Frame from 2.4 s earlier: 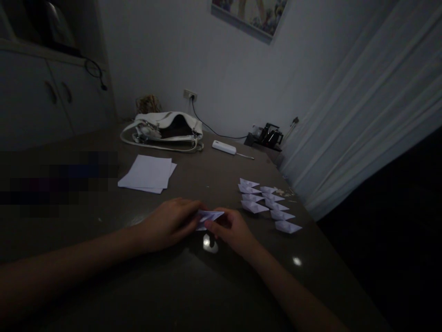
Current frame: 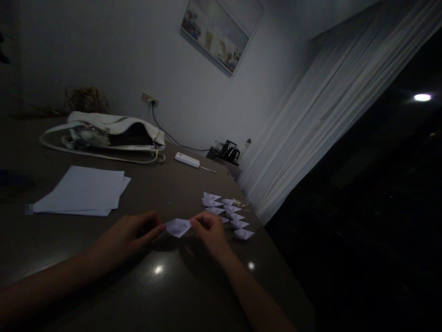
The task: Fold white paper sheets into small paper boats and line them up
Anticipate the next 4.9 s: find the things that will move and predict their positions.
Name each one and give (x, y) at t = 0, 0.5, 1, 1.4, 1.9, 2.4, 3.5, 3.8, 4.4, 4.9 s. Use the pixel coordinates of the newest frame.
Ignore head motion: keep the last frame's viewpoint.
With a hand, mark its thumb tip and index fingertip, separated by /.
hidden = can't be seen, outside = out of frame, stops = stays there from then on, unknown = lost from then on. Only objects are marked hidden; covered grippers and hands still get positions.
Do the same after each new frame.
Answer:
white paper boat: (178, 227) (177, 233) (210, 224) (221, 229) (221, 231) (222, 232) stops
white paper sheet: (84, 190) (84, 190) (84, 190) (84, 190) (84, 190) (84, 190) (84, 190) (84, 190) (97, 185) (96, 186)
left hand: (168, 226)/(160, 235) (168, 229)/(158, 238) (168, 228)/(156, 240) (167, 230)/(155, 240) (169, 231)/(156, 241) (168, 232)/(156, 241) (140, 213)/(140, 210) (75, 212)/(94, 187) (87, 202)/(90, 199) (81, 202)/(89, 197)
right hand: (190, 221)/(190, 225) (189, 230)/(189, 233) (221, 220)/(221, 221) (231, 225)/(231, 226) (230, 226)/(229, 227) (229, 230)/(229, 230) (228, 206)/(228, 210) (225, 206)/(226, 211) stops

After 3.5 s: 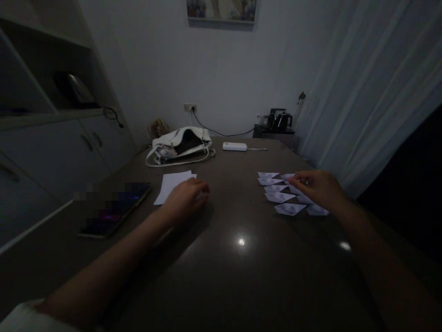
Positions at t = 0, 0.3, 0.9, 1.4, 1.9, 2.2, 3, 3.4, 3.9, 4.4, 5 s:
white paper sheet: (173, 183) (173, 183) (177, 183) (177, 183) (177, 183) (177, 183) (231, 209) (233, 231) (228, 230) (230, 231) (233, 234)
left hand: (208, 198)/(208, 196) (173, 202)/(177, 184) (176, 194)/(178, 193) (173, 195)/(177, 192) (174, 193)/(176, 192) (168, 190)/(174, 189) (214, 185)/(212, 190) (221, 211)/(216, 208) (218, 215)/(218, 214) (216, 219)/(224, 222) (224, 251)/(230, 227)
right hand: (288, 179)/(290, 183) (285, 180)/(288, 185) (284, 182)/(287, 187) (284, 182)/(288, 187) (284, 183)/(288, 188) (284, 183)/(287, 187) (255, 200)/(248, 193) (244, 220)/(250, 215) (248, 220)/(248, 217) (255, 221)/(247, 223) (244, 231)/(242, 222)

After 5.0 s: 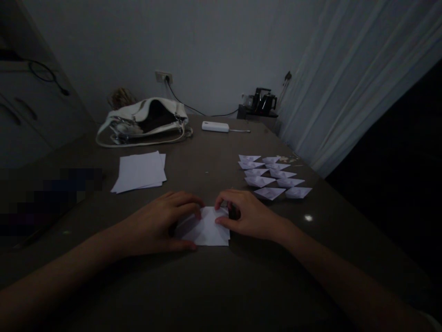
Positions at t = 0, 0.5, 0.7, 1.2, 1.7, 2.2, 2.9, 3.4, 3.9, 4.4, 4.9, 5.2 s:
left hand: (193, 247)/(202, 218) (193, 243)/(202, 219) (192, 242)/(202, 221) (193, 244)/(199, 227) (192, 245)/(201, 226) (193, 245)/(202, 226) (196, 233)/(204, 228) (187, 215)/(203, 213) (193, 216)/(206, 215) (203, 228)/(211, 212) (196, 235)/(183, 208) (198, 232)/(187, 202)
right hand: (218, 222)/(217, 212) (217, 227)/(217, 215) (216, 228)/(217, 216) (218, 229)/(218, 217) (218, 229)/(209, 214) (218, 230)/(208, 212) (217, 229)/(207, 210) (218, 224)/(209, 213) (227, 209)/(229, 213) (214, 225)/(220, 220) (215, 222)/(221, 220) (220, 212)/(220, 209)

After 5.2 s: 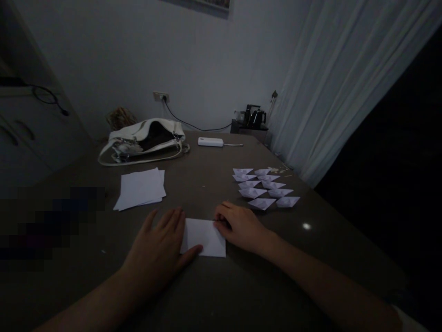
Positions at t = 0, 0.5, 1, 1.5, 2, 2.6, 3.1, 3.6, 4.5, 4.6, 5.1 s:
white paper sheet: (202, 238) (205, 240) (204, 254) (199, 249) (199, 255) (194, 234) (196, 252) (202, 241) (199, 241) (194, 240) (194, 246)
left hand: (198, 245)/(187, 217) (201, 245)/(196, 223) (201, 231)/(202, 233) (196, 226)/(196, 232) (201, 231)/(200, 235) (193, 217)/(190, 223) (193, 228)/(196, 228) (188, 220)/(187, 220) (195, 213)/(193, 215) (196, 215)/(195, 217) (202, 227)/(205, 228)
right hand: (218, 225)/(218, 222) (217, 226)/(214, 223) (209, 230)/(207, 231) (213, 228)/(211, 230) (211, 232)/(206, 232) (224, 209)/(222, 210) (206, 234)/(209, 237) (217, 223)/(225, 229) unknown

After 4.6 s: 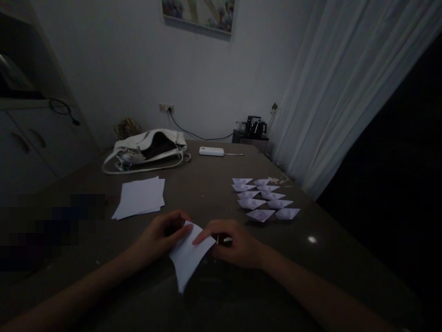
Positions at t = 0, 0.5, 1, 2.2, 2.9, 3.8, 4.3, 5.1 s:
white paper sheet: (189, 253) (189, 259) (196, 254) (189, 253) (192, 245) (193, 242) stops
left hand: (193, 226)/(192, 227) (197, 238)/(201, 239) (198, 237)/(203, 232) (196, 232)/(196, 230) (192, 230)/(194, 216) (194, 228)/(190, 231) stops
right hand: (205, 250)/(193, 241) (199, 253)/(211, 250) (201, 247)/(207, 232) (203, 236)/(210, 237) (204, 228)/(206, 235) (207, 225)/(207, 229) (207, 226)/(208, 225) (208, 225)/(208, 224)

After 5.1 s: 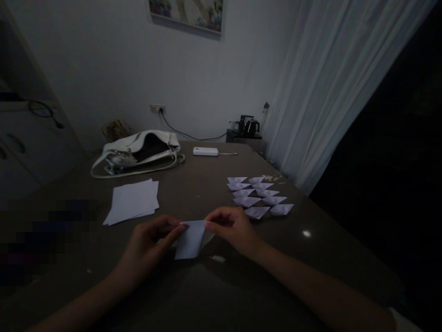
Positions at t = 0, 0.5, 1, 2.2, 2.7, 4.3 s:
white paper sheet: (191, 240) (196, 246) (195, 244) (192, 249) (195, 272) (199, 245)
left hand: (189, 227)/(185, 232) (192, 232)/(189, 237) (192, 229)/(188, 237) (195, 244)/(194, 236) (196, 248)/(187, 267) (187, 224)/(184, 244)
right hand: (205, 225)/(205, 224) (206, 225)/(210, 225) (203, 227)/(207, 228) (200, 247)/(208, 255) (199, 247)/(207, 253) (209, 224)/(216, 233)

